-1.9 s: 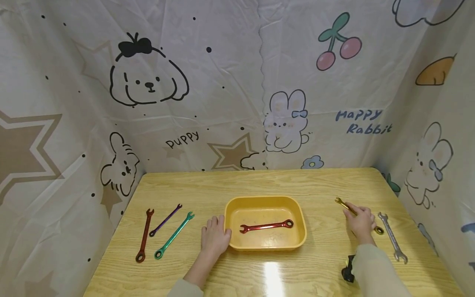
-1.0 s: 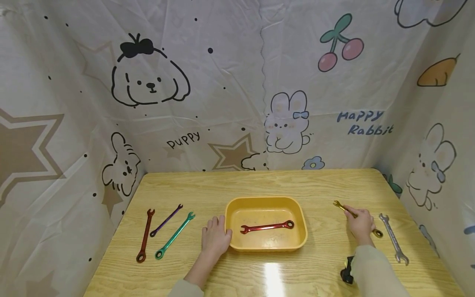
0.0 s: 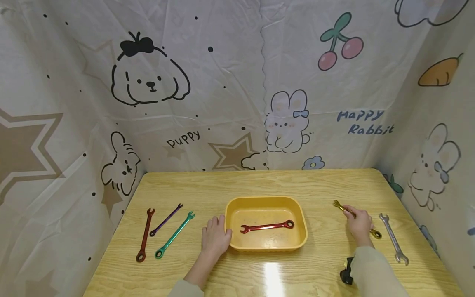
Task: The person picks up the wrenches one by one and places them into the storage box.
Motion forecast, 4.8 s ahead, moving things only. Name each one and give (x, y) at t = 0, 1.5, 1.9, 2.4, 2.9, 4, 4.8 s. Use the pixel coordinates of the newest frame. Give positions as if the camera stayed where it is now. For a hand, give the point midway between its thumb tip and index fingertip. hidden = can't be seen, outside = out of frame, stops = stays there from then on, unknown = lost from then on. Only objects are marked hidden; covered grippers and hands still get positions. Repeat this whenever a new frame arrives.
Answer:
gold ratchet wrench: (357, 219) (349, 214) (344, 213) (338, 208) (329, 202) (300, 198) (282, 202)
right hand: (341, 207) (338, 202) (333, 200) (325, 197) (315, 192) (286, 191) (268, 197)

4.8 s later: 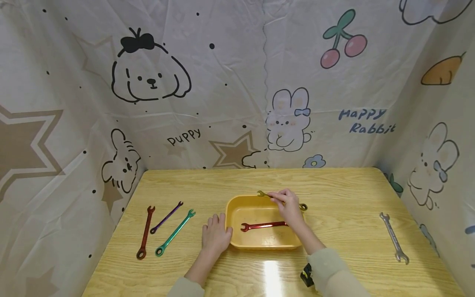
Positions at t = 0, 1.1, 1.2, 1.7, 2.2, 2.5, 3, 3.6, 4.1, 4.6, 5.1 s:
gold ratchet wrench: (283, 200) (269, 206) (268, 207) (266, 209) (264, 212) stops
right hand: (268, 196) (255, 205) (254, 205) (252, 208) (251, 211) (251, 212) (250, 213) (251, 213) (250, 213) (250, 213) (255, 211)

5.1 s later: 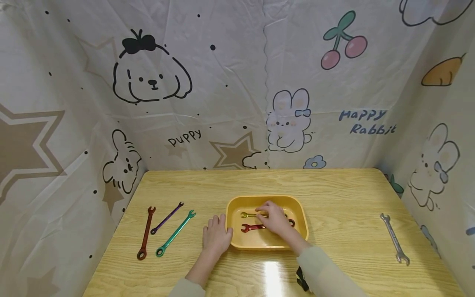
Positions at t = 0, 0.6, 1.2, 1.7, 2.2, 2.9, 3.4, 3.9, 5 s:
right hand: (255, 212) (271, 201) (294, 196) (317, 196) (337, 199) (361, 210) (375, 217) (382, 221) (386, 223)

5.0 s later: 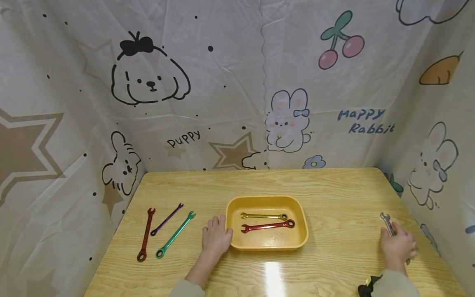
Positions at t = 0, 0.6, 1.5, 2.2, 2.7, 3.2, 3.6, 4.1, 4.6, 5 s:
silver open-end wrench: (395, 238) (395, 239) (393, 238) (392, 237) (392, 237) (391, 237) (387, 231) (374, 222) (358, 212) (340, 207)
right hand: (386, 223) (386, 223) (384, 222) (384, 223) (384, 222) (384, 222) (378, 216) (363, 208) (346, 198) (328, 195)

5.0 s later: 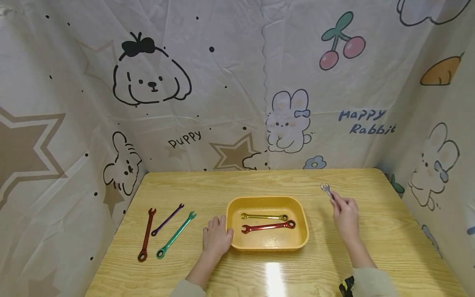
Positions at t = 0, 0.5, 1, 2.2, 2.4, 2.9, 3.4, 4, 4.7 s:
silver open-end wrench: (341, 208) (318, 206) (301, 205) (276, 213) (275, 214) (273, 218) (272, 221) stops
right hand: (329, 195) (305, 195) (288, 197) (264, 207) (262, 209) (259, 212) (258, 216) stops

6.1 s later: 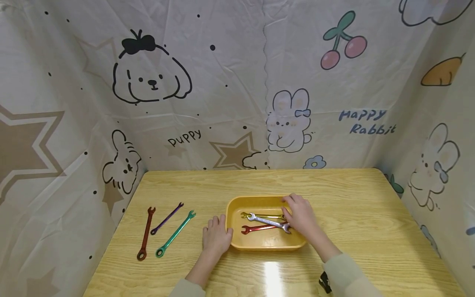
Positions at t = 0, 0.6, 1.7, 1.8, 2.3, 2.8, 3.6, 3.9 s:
left hand: (228, 220) (228, 221) (228, 221) (228, 221) (228, 221) (228, 215) (206, 215) (200, 215)
right hand: (280, 204) (296, 209) (300, 212) stops

